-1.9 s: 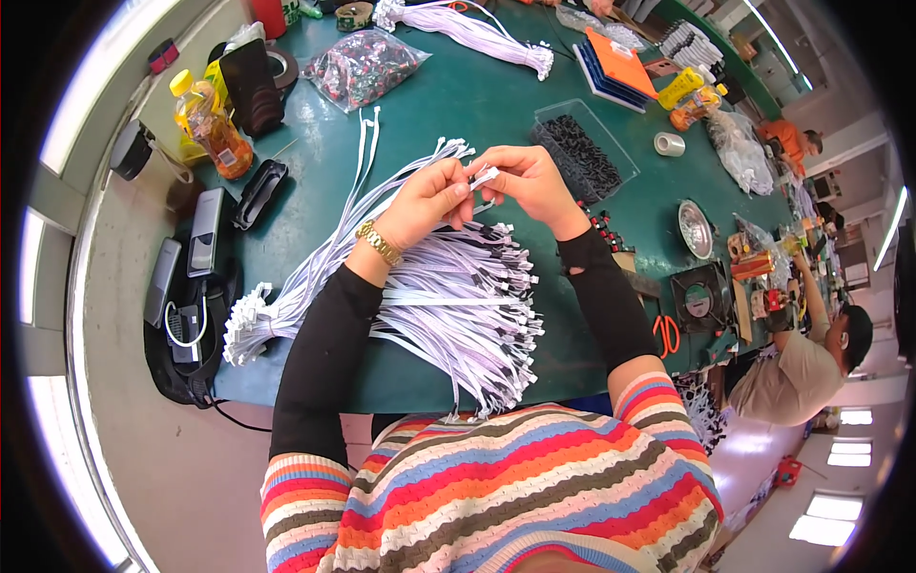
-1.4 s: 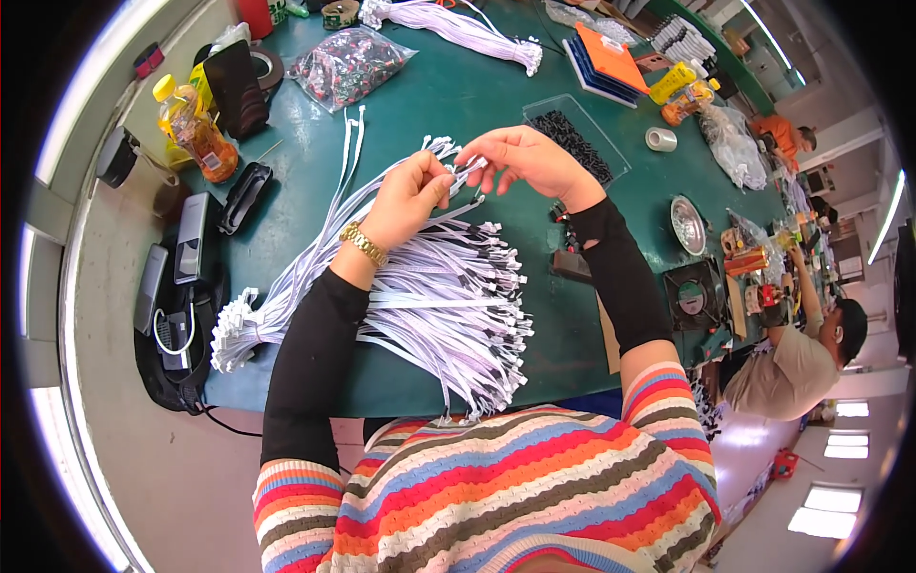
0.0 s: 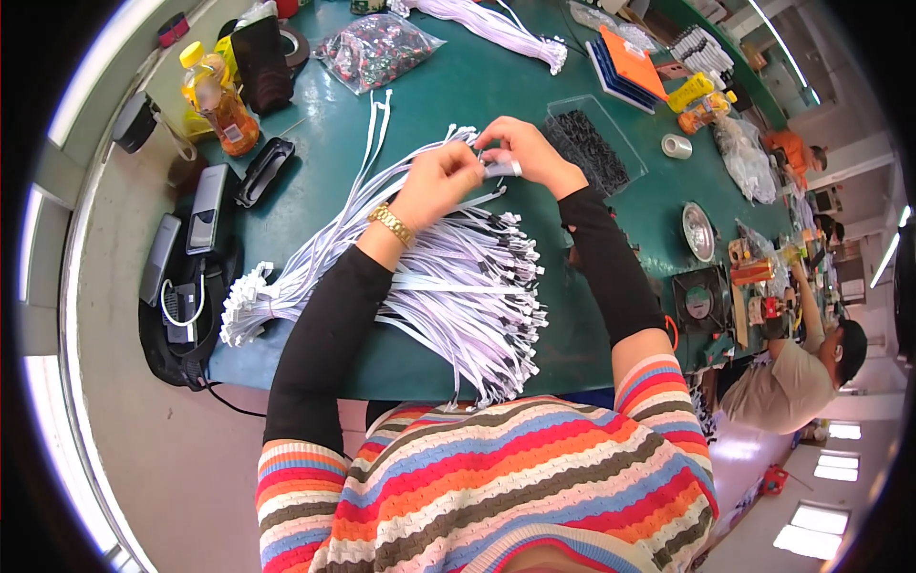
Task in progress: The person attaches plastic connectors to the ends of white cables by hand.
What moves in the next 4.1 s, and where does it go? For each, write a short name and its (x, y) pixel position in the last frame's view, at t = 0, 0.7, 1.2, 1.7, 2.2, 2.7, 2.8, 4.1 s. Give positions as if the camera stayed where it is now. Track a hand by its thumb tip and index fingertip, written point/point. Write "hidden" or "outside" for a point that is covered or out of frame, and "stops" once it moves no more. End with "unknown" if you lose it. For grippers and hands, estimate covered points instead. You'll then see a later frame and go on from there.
white flat cable: (495, 169) (478, 157) hidden hidden hidden hidden hidden hidden
left hand: (480, 172)/(471, 177) (472, 163)/(465, 160) (468, 155)/(469, 158) (462, 147)/(463, 155) unknown
right hand: (485, 153)/(480, 145) (487, 155)/(485, 149) (573, 150)/(575, 141) (577, 144)/(579, 142) (569, 148)/(570, 139) (573, 151)/(572, 145) (575, 152)/(573, 146) (554, 128)/(548, 122)

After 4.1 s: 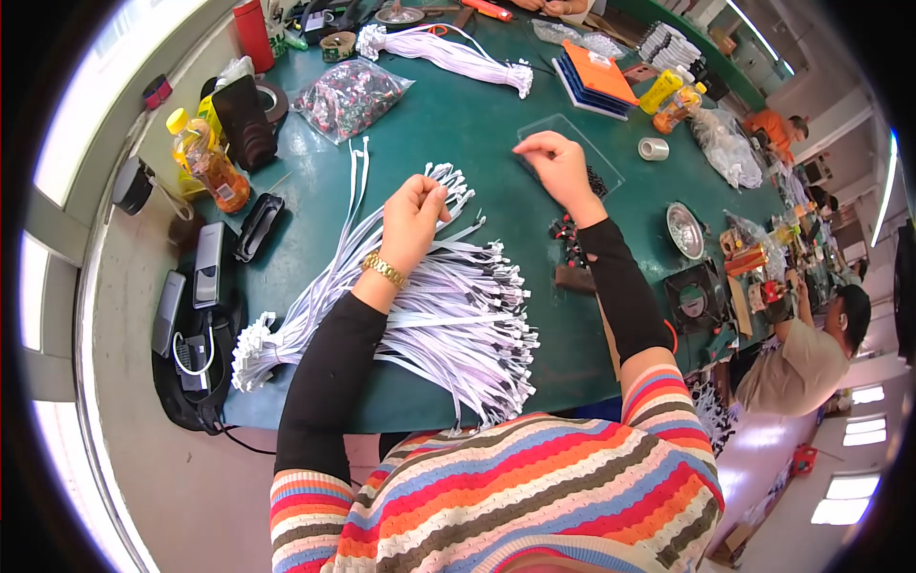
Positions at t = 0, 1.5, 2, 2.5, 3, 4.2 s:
small black plastic connector: (514, 152) (462, 174) (466, 161) (460, 163) (454, 165) (444, 166)
right hand: (526, 153)/(519, 148) (468, 177)/(465, 136) (479, 165)/(468, 148) (495, 171)/(494, 169) (463, 160)/(462, 162) (454, 163)/(447, 164)

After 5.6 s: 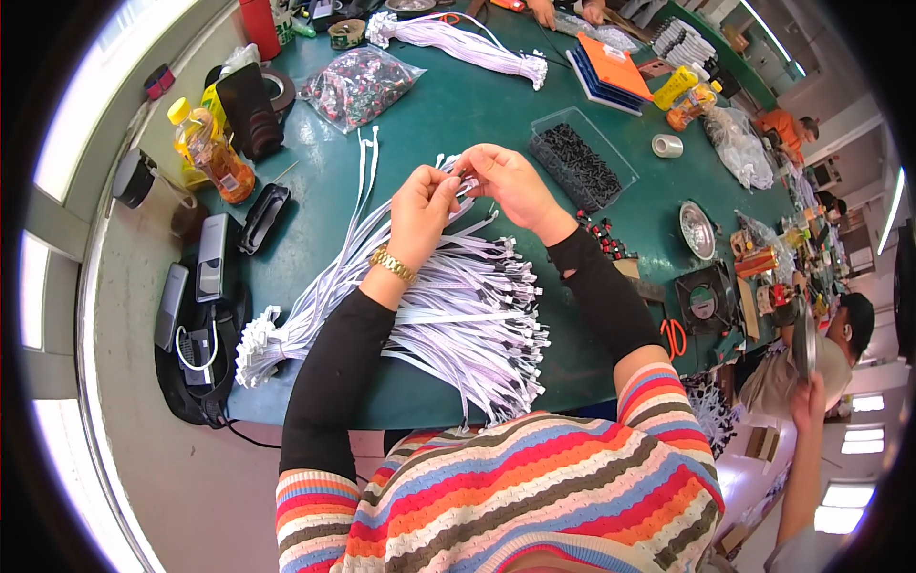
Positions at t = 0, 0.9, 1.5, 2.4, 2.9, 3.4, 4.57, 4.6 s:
white flat cable: (464, 186) (429, 199) (434, 201) (436, 202) (435, 210) (447, 215) (431, 204) (433, 203)
left hand: (453, 180)/(451, 189) (428, 202)/(422, 212) (429, 201)/(424, 211) (432, 208)/(428, 215) (430, 211)/(432, 218) (420, 210)/(409, 212) (439, 191)/(433, 191) (440, 194)/(434, 193)
right hand: (469, 160)/(460, 167) (443, 208)/(442, 199) (445, 198)/(444, 193) (455, 202)/(454, 199) (447, 212)/(452, 208) (477, 220)/(472, 210) (443, 230)/(452, 228) (445, 233)/(453, 231)

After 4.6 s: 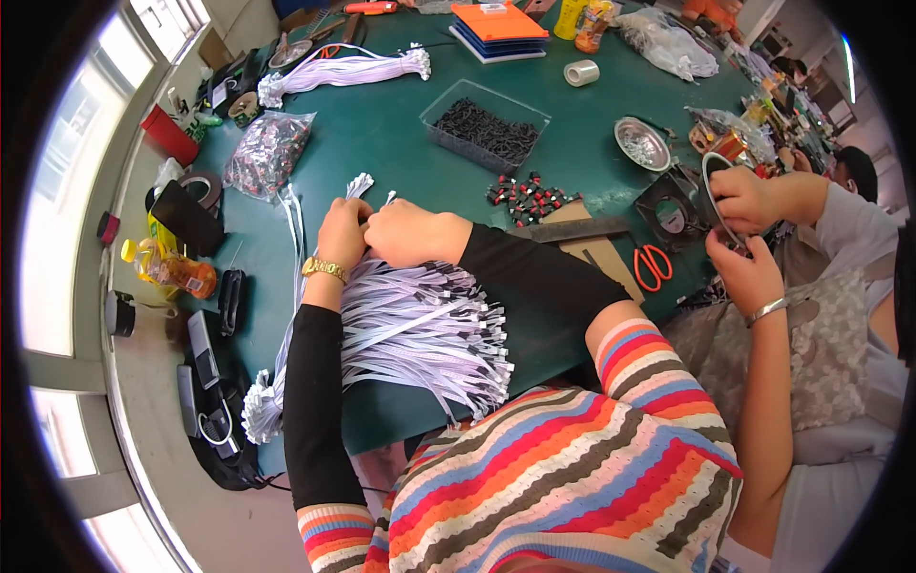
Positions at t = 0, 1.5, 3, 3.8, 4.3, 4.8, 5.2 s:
left hand: (366, 219)/(361, 220) (348, 214)/(352, 219) (370, 213)/(373, 216) (352, 205)/(358, 211) stops
right hand: (381, 253)/(389, 248) (468, 145)/(467, 141) (469, 137)/(466, 123) (377, 179)/(388, 156) (374, 183)/(386, 165) (372, 180)/(379, 161) (371, 183)/(376, 156)

